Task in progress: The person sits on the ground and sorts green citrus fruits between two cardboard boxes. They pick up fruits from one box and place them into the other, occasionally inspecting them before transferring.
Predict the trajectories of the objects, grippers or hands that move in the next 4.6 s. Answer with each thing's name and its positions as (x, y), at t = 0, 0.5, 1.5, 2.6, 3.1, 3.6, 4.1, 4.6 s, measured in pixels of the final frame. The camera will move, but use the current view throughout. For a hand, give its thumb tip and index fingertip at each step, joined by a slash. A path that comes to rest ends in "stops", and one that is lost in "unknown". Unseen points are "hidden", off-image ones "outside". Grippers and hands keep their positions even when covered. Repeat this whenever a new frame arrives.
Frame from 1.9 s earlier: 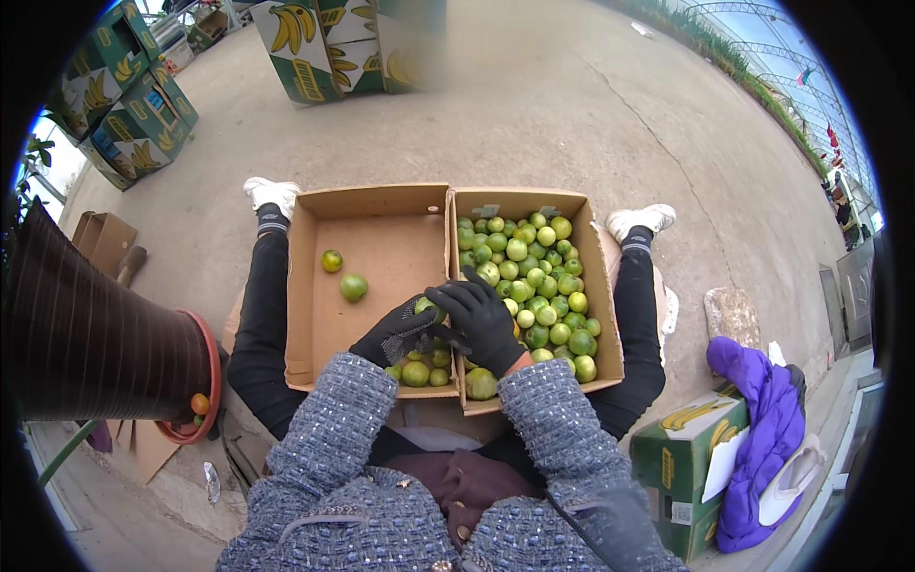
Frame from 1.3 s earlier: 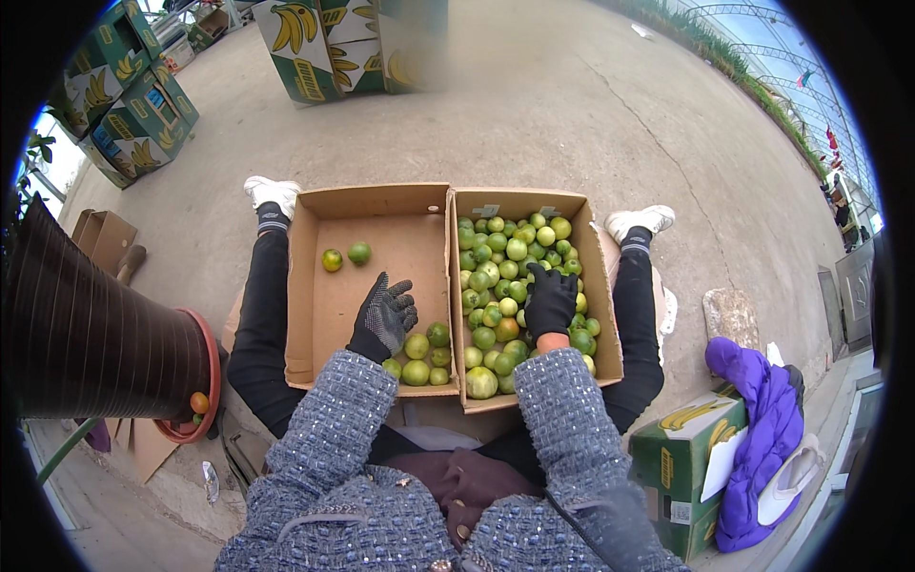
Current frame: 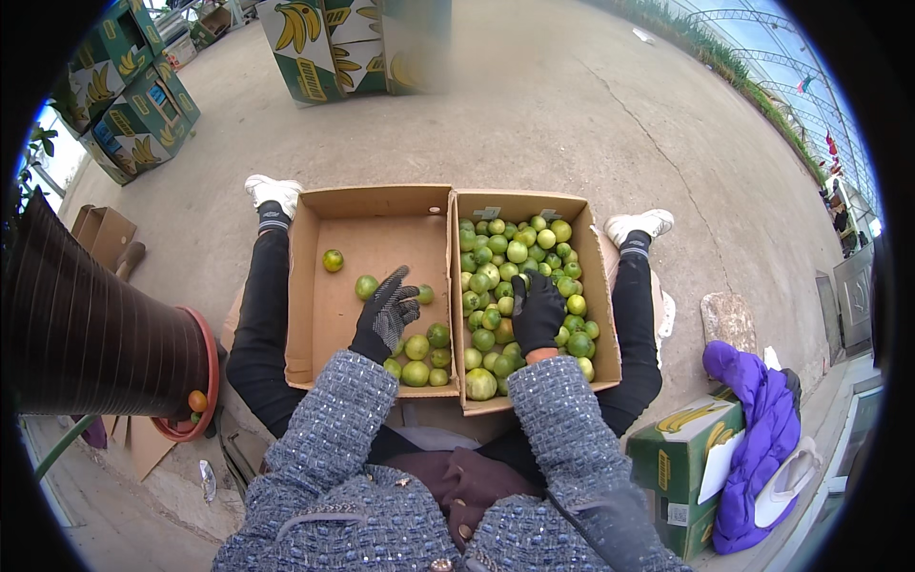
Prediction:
green citrus fruit: hidden hidden (484, 285) (429, 293) stops
green citrus fruit: hidden hidden hidden hidden (422, 296) (370, 267) (370, 267) hidden
left hand: (394, 283)/(407, 270) (435, 306)/(448, 296) (415, 291)/(435, 302) (421, 289)/(440, 307) (411, 282)/(432, 299) (393, 281)/(420, 298) (401, 282)/(425, 299) (402, 283)/(424, 299)
right hand: (514, 285)/(528, 273) (444, 330)/(443, 298) (483, 303)/(484, 272) (477, 300)/(483, 268) (490, 295)/(491, 264) (532, 293)/(540, 269) (535, 292)/(543, 279) (533, 292)/(542, 282)

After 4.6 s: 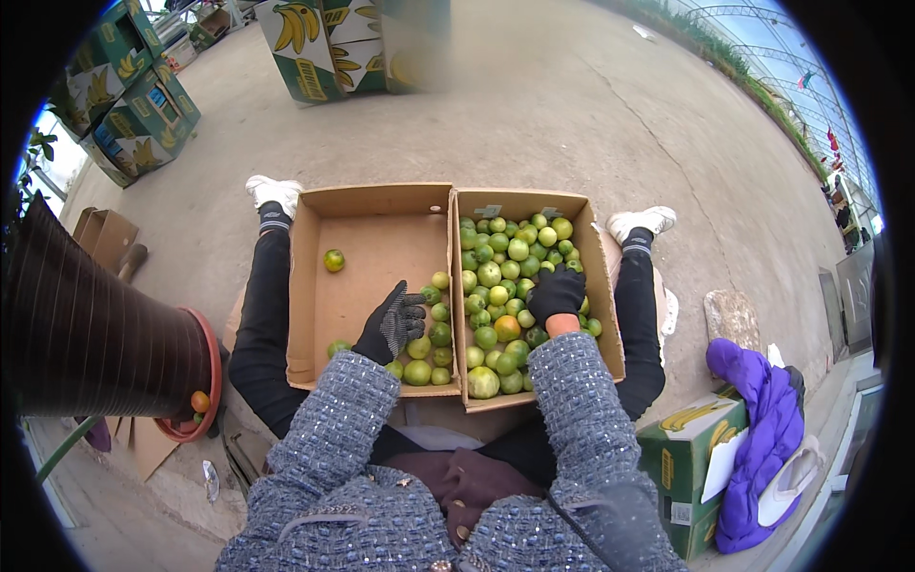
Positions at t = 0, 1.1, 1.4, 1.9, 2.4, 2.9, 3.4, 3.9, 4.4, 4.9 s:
large green citrus fruit: hidden (406, 290) (418, 276) stops
green citrus fruit: hidden hidden hidden (528, 266) (398, 283) (386, 277) hidden hidden hidden hidden
yellow-green citrus fruit: hidden hidden hidden hidden hidden hidden hidden (492, 279) (391, 292) (380, 279)
left hand: (403, 282)/(426, 298) (390, 276)/(412, 291) (389, 280)/(414, 291) (415, 286)/(441, 302) (400, 275)/(424, 287) (407, 298)/(422, 285) (416, 289)/(430, 283) (423, 291)/(451, 302) (395, 285)/(405, 285) (422, 311)/(433, 304)
right hand: (535, 290)/(545, 279) (515, 281)/(527, 271) (520, 290)/(540, 281) (511, 278)/(532, 257) (516, 308)/(520, 284) (534, 311)/(528, 300) (544, 303)/(536, 294) (496, 299)/(506, 266) (522, 328)/(531, 316) (521, 323)/(544, 302)

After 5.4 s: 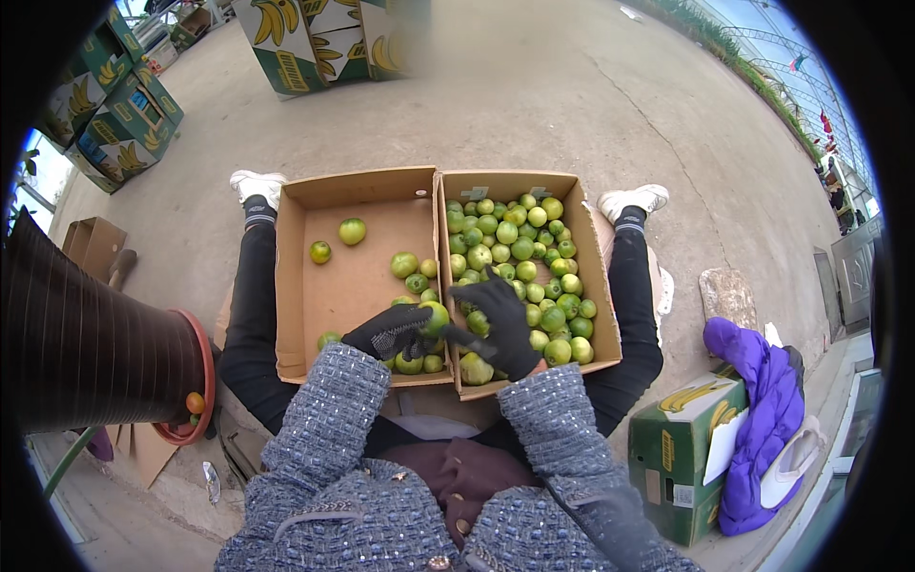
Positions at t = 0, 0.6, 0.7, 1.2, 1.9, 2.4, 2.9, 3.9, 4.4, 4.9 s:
green citrus fruit: (433, 317) (360, 246) (360, 246) hidden hidden hidden hidden hidden hidden hidden
dark green citrus fruit: hidden (533, 296) (501, 286) (400, 268) (317, 306) stops
large green citrus fruit: hidden hidden hidden hidden (516, 231) (374, 278) (360, 271) (345, 273) (330, 309) (330, 309)
pale green citrus fruit: hidden hidden hidden hidden hidden hidden hidden hidden (420, 285) (365, 273)
left hand: (425, 294)/(445, 303) (374, 260)/(415, 273) (397, 265)/(435, 285) (385, 267)/(405, 266) (380, 262)/(420, 268) (365, 265)/(390, 266) (353, 266)/(392, 268) (325, 268)/(372, 266) (411, 279)/(431, 276) (345, 259)/(386, 269)
right hand: (452, 324)/(460, 289) (518, 307)/(534, 284) (487, 303)/(504, 268) (505, 243)/(512, 228) (509, 240)/(525, 219) (468, 261)/(472, 247) (473, 252)/(478, 241) (499, 252)/(509, 224) (429, 291)/(427, 261) (515, 224)/(536, 192)

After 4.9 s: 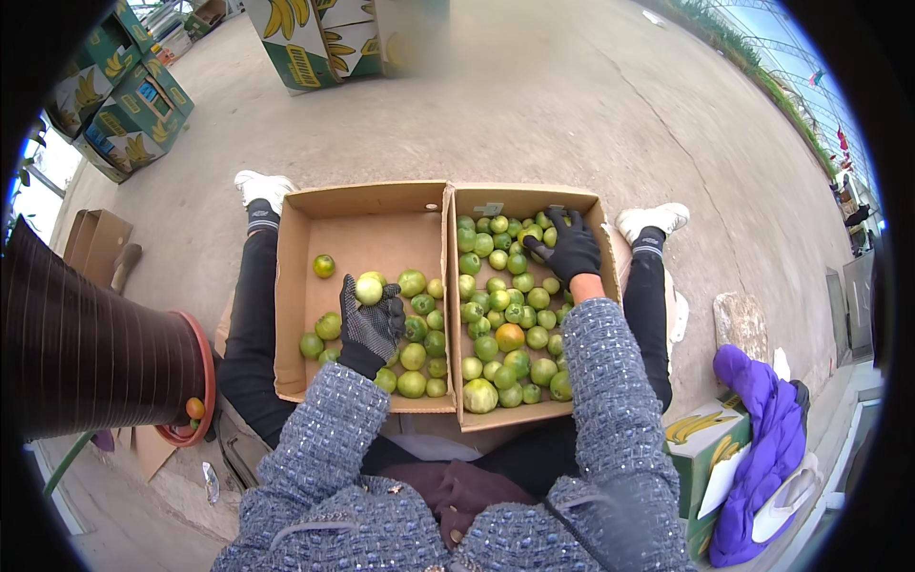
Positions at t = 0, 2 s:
pale green citrus fruit: (369, 289) (315, 312)
left hand: (349, 274)/(391, 287) (337, 282)/(376, 276)
right hand: (529, 241)/(553, 208) (469, 263)/(468, 231)

